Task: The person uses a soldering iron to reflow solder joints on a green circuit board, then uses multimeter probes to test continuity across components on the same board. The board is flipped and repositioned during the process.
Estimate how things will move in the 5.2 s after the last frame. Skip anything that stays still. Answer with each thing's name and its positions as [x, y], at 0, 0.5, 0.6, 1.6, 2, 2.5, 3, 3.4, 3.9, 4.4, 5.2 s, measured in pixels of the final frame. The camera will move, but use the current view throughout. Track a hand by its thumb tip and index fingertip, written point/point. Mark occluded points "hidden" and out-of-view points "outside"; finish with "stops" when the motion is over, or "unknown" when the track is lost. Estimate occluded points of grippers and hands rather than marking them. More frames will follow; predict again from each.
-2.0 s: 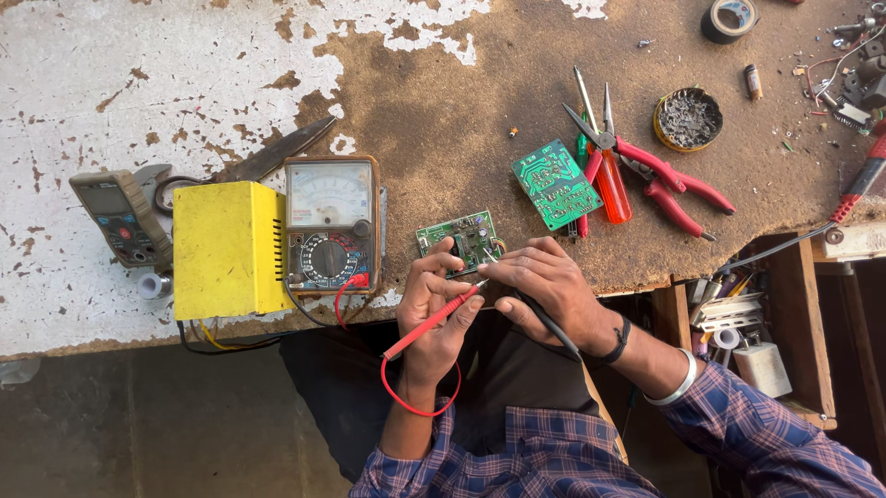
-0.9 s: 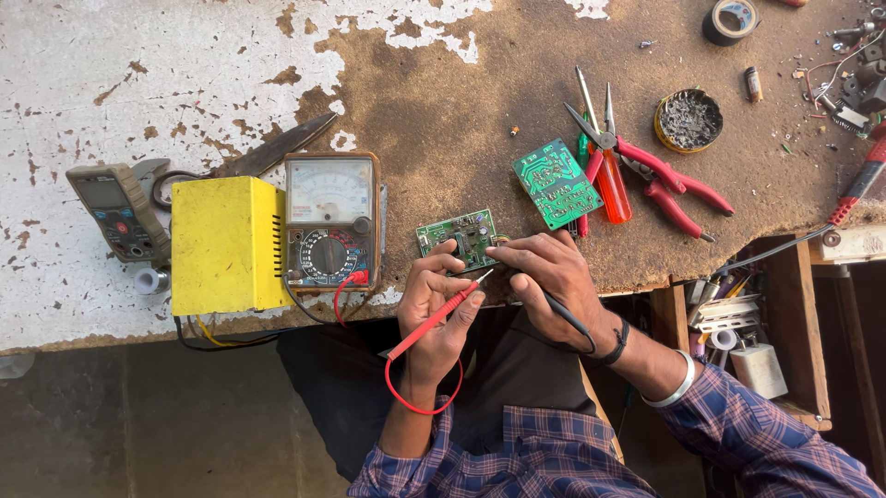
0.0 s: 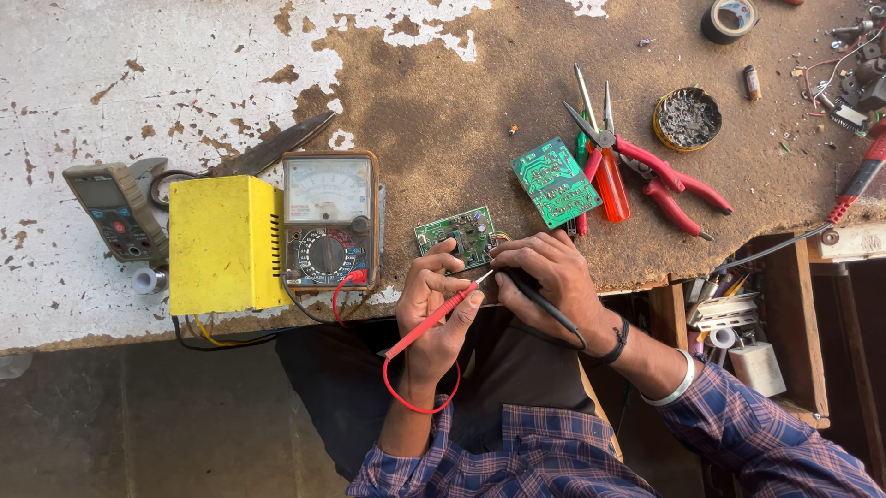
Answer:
red multimeter probe: [432, 320] [432, 320] [433, 320] [432, 321] [437, 323] [449, 326] [451, 326] [452, 326] [435, 328] [439, 330] [455, 327]
left hand: [481, 295]/[467, 292] [481, 296]/[468, 292] [482, 296]/[469, 292] [480, 297]/[467, 293] [483, 295]/[470, 289] [488, 287]/[471, 284] [488, 286]/[472, 283] [489, 287]/[472, 284] [476, 293]/[457, 287] [463, 282]/[445, 278] [468, 285]/[459, 279]

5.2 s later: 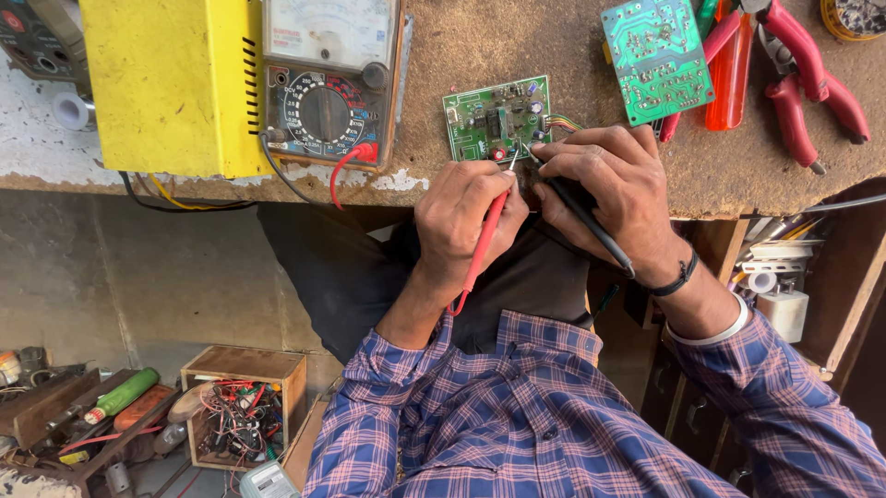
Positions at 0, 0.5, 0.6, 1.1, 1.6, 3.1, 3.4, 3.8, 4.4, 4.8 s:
right hand: [539, 191]/[549, 171] [531, 189]/[537, 169] [531, 188]/[536, 169] [535, 189]/[538, 170] [542, 177]/[549, 160] [542, 179]/[546, 159] [545, 185]/[550, 167] [542, 188]/[543, 168] [545, 182]/[551, 159] [544, 177]/[570, 169]

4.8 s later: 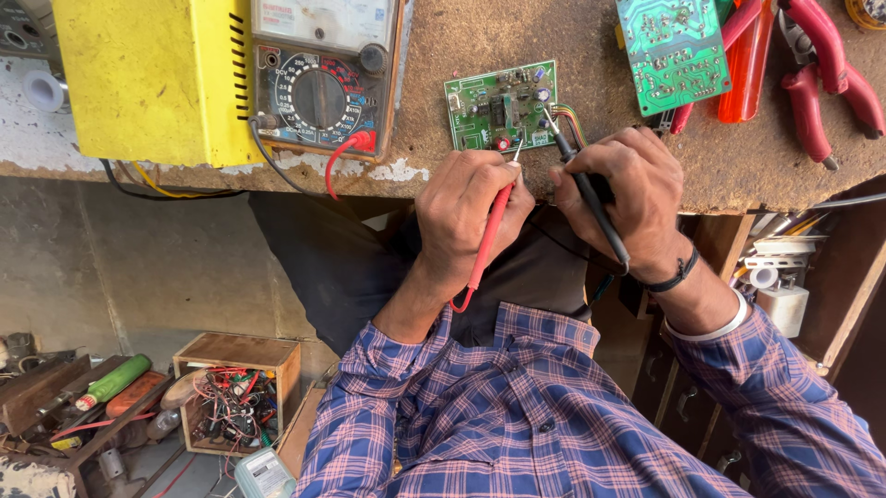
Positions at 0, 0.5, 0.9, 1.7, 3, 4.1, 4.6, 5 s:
black multimeter probe: [590, 196] [579, 193] [578, 194] [580, 178] [591, 187] [582, 178] [583, 184] [590, 189]
right hand: [550, 169]/[578, 161] [548, 175]/[559, 168] [548, 175]/[553, 168] [565, 174]/[553, 138] [559, 175]/[567, 145] [550, 172]/[556, 141] [555, 176]/[559, 145] [562, 184]/[565, 146]

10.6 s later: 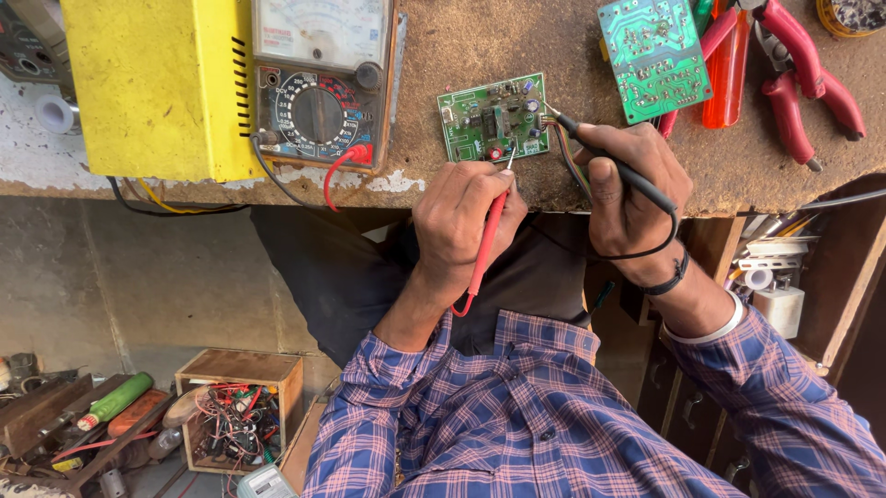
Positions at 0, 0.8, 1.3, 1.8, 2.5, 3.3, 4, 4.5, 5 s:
black multimeter probe: [615, 163] [611, 161] [609, 162] [619, 165] [626, 169] [626, 161] [623, 157] [637, 143] [640, 142]
right hand: [591, 160]/[588, 131] [582, 154]/[585, 125] [583, 156]/[585, 128] [591, 162]/[597, 126] [599, 157]/[599, 127] [604, 154]/[605, 127] [601, 152]/[601, 121] [613, 136]/[610, 106] [618, 135]/[606, 107]

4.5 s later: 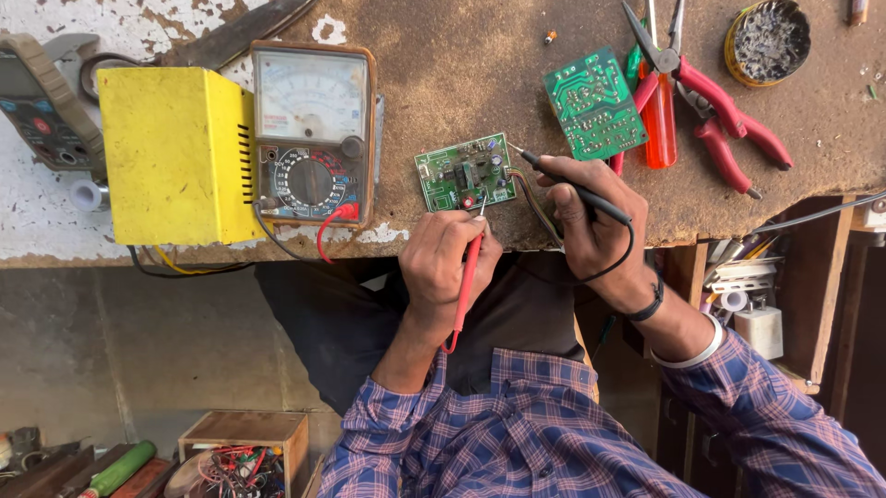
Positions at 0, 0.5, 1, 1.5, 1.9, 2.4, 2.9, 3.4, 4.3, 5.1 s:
black multimeter probe: [576, 187] [579, 185] [584, 178] [565, 190] [563, 191] [571, 184] [557, 184] [553, 178] [560, 175] [565, 207]
right hand: [554, 182]/[550, 158] [559, 181]/[548, 158] [567, 175]/[555, 150] [550, 189]/[536, 164] [547, 189]/[537, 164] [560, 181]/[547, 156] [544, 188]/[551, 175] [543, 185]/[548, 175] [549, 177]/[551, 169] [555, 203]/[556, 195]

